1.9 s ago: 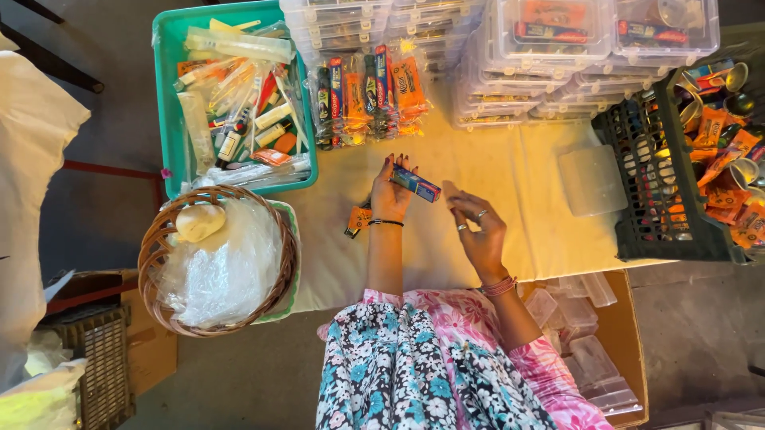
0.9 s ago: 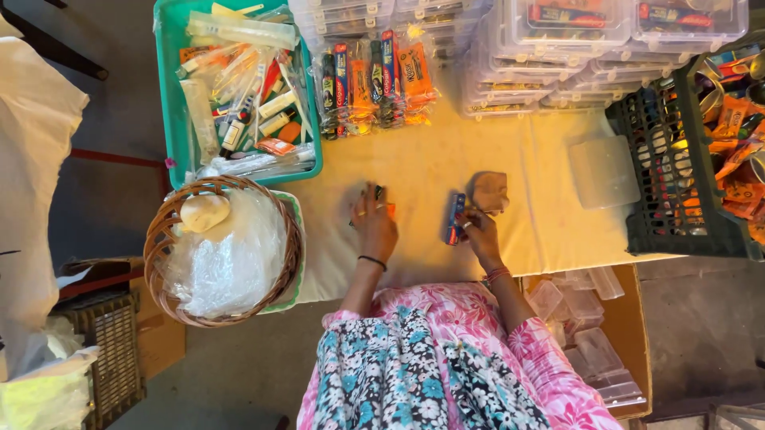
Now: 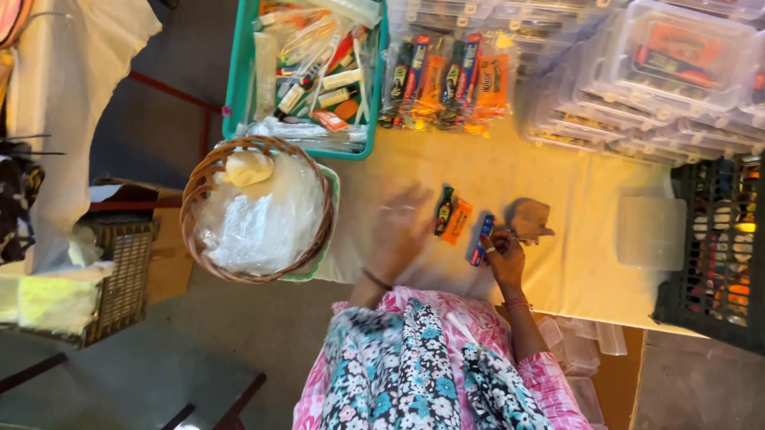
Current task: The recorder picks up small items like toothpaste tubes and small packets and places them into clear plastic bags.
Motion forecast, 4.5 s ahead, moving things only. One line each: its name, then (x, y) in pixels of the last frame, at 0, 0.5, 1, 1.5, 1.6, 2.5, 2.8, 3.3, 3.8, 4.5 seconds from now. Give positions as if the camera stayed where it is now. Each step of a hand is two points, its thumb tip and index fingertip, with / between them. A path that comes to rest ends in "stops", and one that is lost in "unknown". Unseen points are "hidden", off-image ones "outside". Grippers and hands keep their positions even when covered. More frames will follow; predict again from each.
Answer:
clear plastic bag: hidden hidden (258, 218) (262, 199) (262, 190) (417, 224) (432, 246) (432, 239) stops
cream-white stone: (247, 167) (247, 167) (247, 167) (247, 167) (247, 167) (247, 167) (244, 164) (231, 155) (275, 235) (266, 213)
left hand: (433, 222)/(429, 194) (291, 213)/(275, 208) (277, 210)/(274, 207) (278, 207)/(269, 213) (271, 205)/(262, 210) (416, 265)/(412, 258) (246, 165)/(214, 161) (261, 155)/(207, 159) (298, 250)/(259, 233) (262, 210)/(239, 218)
right hand: (484, 238)/(492, 235) (481, 237)/(490, 234) (485, 240)/(493, 236) (485, 239)/(493, 235) (485, 239)/(492, 235) (438, 241)/(432, 229) (458, 244)/(453, 243) stops

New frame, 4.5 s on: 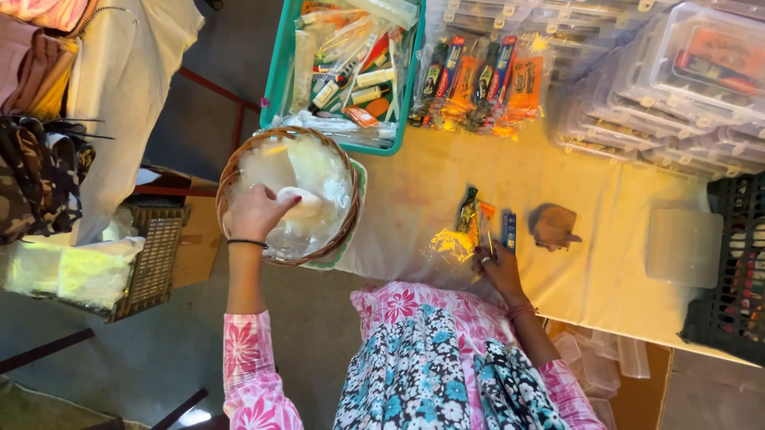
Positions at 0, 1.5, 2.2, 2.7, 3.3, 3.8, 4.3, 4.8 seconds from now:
small dark green bottle: (466, 209) (463, 220) (511, 199) (516, 209) (529, 211) (551, 210) (514, 214) (461, 239)
clear plastic bag: (460, 236) (438, 210) (454, 224) (458, 224) (477, 222) (477, 210) (480, 224) (482, 249)
left hand: (295, 199)/(271, 206) (439, 222)/(432, 224) (451, 236)/(445, 235) (454, 238)/(453, 236) (469, 232)/(471, 219) (474, 224)/(467, 208) (477, 232)/(483, 223) (479, 241)/(481, 203)
right hand: (480, 252)/(477, 251) (463, 215)/(477, 211) (504, 202)/(542, 178) (514, 207)/(543, 186) (528, 212)/(558, 192) (552, 211)/(597, 195) (519, 213)/(547, 193) (491, 231)/(506, 218)

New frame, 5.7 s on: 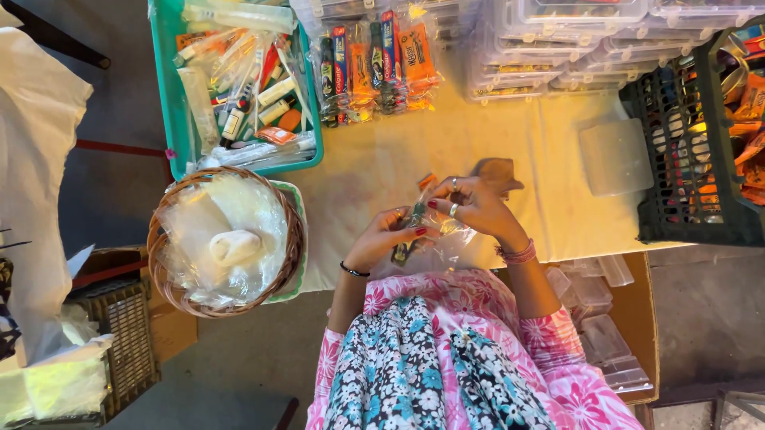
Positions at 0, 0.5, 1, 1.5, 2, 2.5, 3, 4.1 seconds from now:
blue and red toothpaste box: hidden (464, 204) (472, 185) (487, 180) (493, 177) (470, 169) (469, 171) (417, 241)
small dark green bottle: (409, 233) (386, 229) (383, 222) (381, 218) (385, 215) (394, 216) (401, 221) (402, 244)
clear plastic bag: (430, 236) (401, 218) (405, 210) (400, 206) (407, 202) (418, 207) (424, 211) (425, 233)
left hand: (420, 230)/(430, 218) (399, 215)/(401, 211) (400, 216)/(398, 211) (401, 214)/(393, 205) (406, 216)/(395, 207) (415, 223)/(407, 211) (419, 229)/(415, 218) (418, 224)/(424, 220)
right hand: (436, 201)/(433, 200) (462, 200)/(470, 188) (481, 187)/(497, 144) (492, 172)/(499, 141) (502, 165)/(503, 139) (490, 166)/(501, 144) (487, 169)/(497, 147) (423, 212)/(426, 202)

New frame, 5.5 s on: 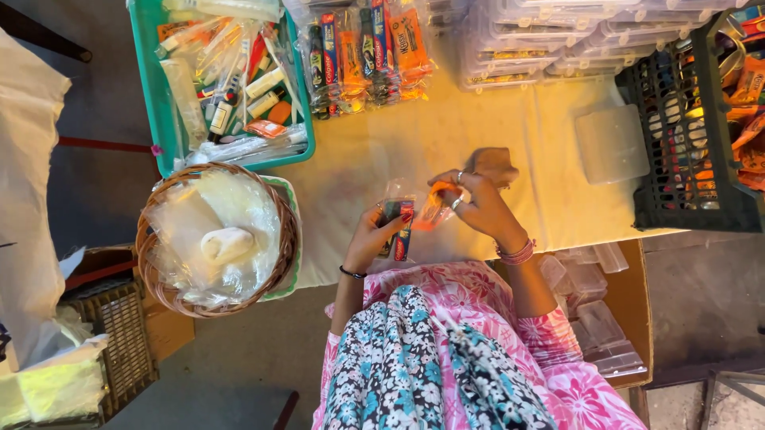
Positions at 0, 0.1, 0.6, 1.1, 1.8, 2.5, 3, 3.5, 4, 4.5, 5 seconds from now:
blue and red toothpaste box: (404, 232) (403, 231) (402, 211) (398, 205) (398, 211) (399, 216) (400, 217) (398, 235) (336, 129) (327, 74) hidden
small dark green bottle: (387, 231) (388, 230) (386, 212) (385, 208) (384, 210) (385, 216) (386, 217) (385, 234) (322, 134) (315, 77) hidden
small orange packet: (434, 207) (429, 219) (418, 213) (414, 213) (416, 211) (416, 215) (416, 215) (415, 232) (360, 114) (350, 71) (348, 43)
clear plastic bag: (415, 222) (414, 223) (406, 212) (406, 206) (407, 205) (407, 209) (405, 212) (405, 230) (349, 119) (339, 71) (331, 55)
left hand: (404, 219)/(408, 207) (404, 218)/(409, 207) (402, 215)/(409, 199) (383, 200)/(394, 190) (374, 197)/(379, 192) (380, 205)/(378, 189) (375, 204)/(371, 202) (378, 199)/(377, 210) (291, 99)/(297, 107) (290, 33)/(291, 45) (362, 57)/(325, 31)
right hand: (445, 193)/(433, 186) (434, 199)/(436, 193) (425, 213)/(429, 171) (434, 209)/(428, 204) (445, 192)/(433, 193) (436, 204)/(430, 188) (434, 202)/(434, 197) (436, 206)/(429, 208) (453, 204)/(441, 210) (449, 207)/(436, 215) (446, 213)/(433, 221)

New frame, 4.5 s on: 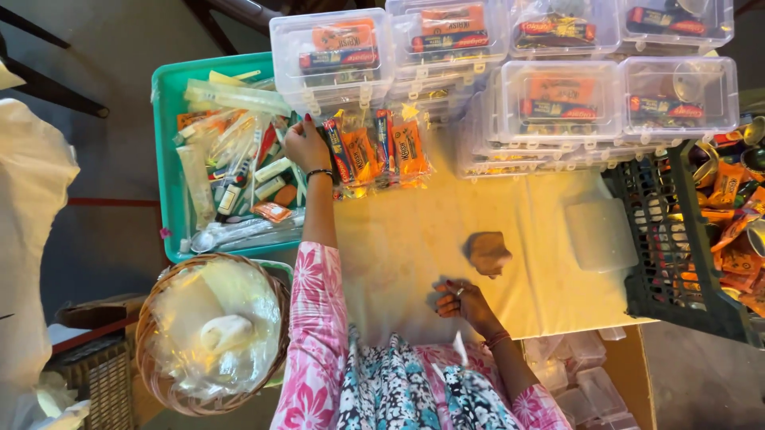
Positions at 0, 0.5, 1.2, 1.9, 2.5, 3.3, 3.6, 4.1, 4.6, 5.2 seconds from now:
blue and red toothpaste box: hidden hidden hidden hidden hidden hidden hidden hidden (671, 248) (523, 309)
left hand: (306, 116)/(306, 125) (373, 152)/(341, 129) (385, 162)/(340, 127) (392, 292)/(386, 266) (384, 283)/(374, 261) (381, 285)/(370, 264) (385, 287)/(374, 265) (383, 289)/(371, 267) (383, 286)/(369, 266) (533, 328)/(533, 297)
right hand: (452, 282)/(439, 288) (450, 287)/(437, 294) (449, 287)/(436, 293) (449, 286)/(437, 288) (665, 288)/(661, 274) (665, 273)/(666, 241) (653, 263)/(645, 231) (633, 267)/(627, 250) (667, 251)/(669, 238) (593, 284)/(587, 260)

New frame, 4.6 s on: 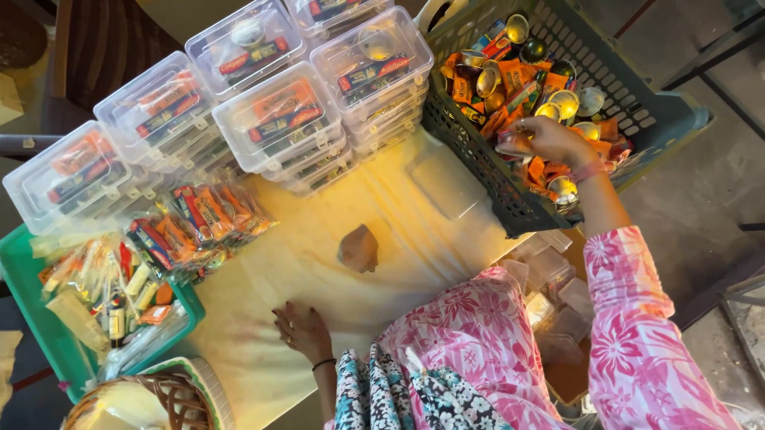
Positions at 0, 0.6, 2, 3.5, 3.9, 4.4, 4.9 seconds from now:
blue and red toothpaste box: (514, 145) (384, 275) (373, 305) (366, 296) (365, 297) (365, 298) (364, 305)
small dark green bottle: hidden hidden (482, 117) (363, 275) (363, 276) (363, 277) (362, 283)
red-sided toothpaste box: hidden hidden hidden hidden (521, 82) (512, 86) (544, 88)
left hand: (310, 310)/(287, 301) (394, 289)/(395, 259) (374, 286)/(375, 286) (362, 281)/(372, 268) (363, 280)/(373, 265) (364, 284)/(373, 268) (363, 288)/(373, 274)
right hand: (510, 149)/(511, 136) (413, 227)/(405, 208) (482, 127)/(477, 99) (499, 127)/(508, 92) (495, 126)/(507, 90) (504, 118)/(501, 88) (526, 120)/(527, 89)

